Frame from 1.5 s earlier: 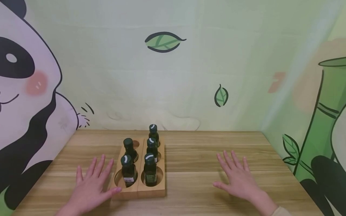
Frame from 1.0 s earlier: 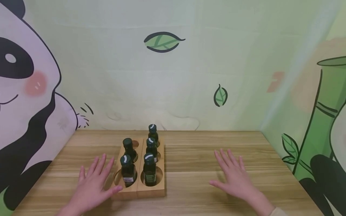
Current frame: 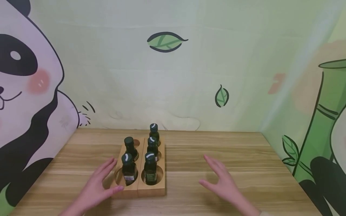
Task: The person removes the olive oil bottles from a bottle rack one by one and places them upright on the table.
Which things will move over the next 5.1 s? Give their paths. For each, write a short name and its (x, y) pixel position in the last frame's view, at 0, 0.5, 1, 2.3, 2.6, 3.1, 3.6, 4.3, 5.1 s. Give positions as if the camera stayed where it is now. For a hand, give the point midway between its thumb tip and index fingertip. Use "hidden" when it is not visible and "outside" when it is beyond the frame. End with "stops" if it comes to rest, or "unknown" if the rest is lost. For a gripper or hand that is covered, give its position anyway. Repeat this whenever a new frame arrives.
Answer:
small dark green olive oil bottle: (151, 169) (151, 169) (151, 169) (151, 169) (151, 169) (151, 169) (150, 169) (154, 163) (177, 150)
right hand: (198, 163) (190, 163) (181, 162) (159, 157) (154, 156) (150, 153) (149, 152) (153, 147) (176, 135)

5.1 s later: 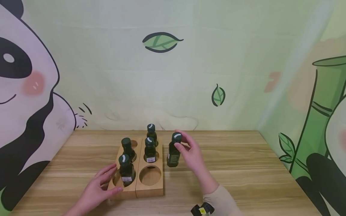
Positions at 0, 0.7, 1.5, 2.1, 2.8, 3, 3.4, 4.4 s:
small dark green olive oil bottle: (174, 150) (182, 149) (183, 143) stops
right hand: (173, 135) (179, 135) (180, 130) (180, 128) (181, 128) (183, 130) (185, 132) (185, 138)

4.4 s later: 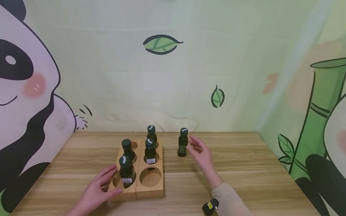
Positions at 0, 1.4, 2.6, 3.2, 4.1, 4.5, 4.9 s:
right hand: (185, 139) (164, 143) (150, 140) (149, 140) (149, 141) (150, 139) (152, 135)

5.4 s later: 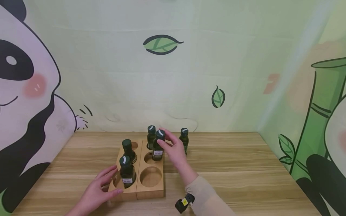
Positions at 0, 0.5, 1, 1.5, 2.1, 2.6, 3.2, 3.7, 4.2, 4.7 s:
small dark green olive oil bottle: (158, 146) (165, 148) (174, 150) (184, 152) (193, 152) (199, 151) (202, 148) (201, 145) (198, 143) (197, 143)
right hand: (158, 132) (164, 134) (172, 136) (182, 137) (190, 138) (196, 137) (199, 135) (198, 132) (195, 130) (194, 129)

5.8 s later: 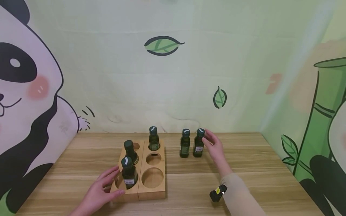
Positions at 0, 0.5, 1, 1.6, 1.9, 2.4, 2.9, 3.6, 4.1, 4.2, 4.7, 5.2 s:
right hand: (200, 132) (203, 134) (204, 137) (198, 141) (191, 142) (180, 146) (170, 147) (160, 137) (158, 130) (157, 130) (154, 129) (152, 128)

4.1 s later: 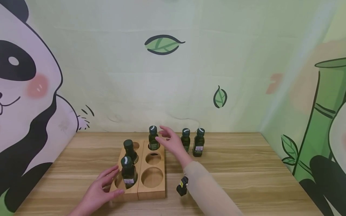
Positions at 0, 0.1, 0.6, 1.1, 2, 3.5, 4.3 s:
small dark green olive oil bottle: (154, 138) (154, 138) (154, 138) (154, 138) (153, 138) (161, 136) (176, 148)
right hand: (157, 130) (157, 129) (154, 128) (152, 128) (152, 128) (161, 123) (176, 134)

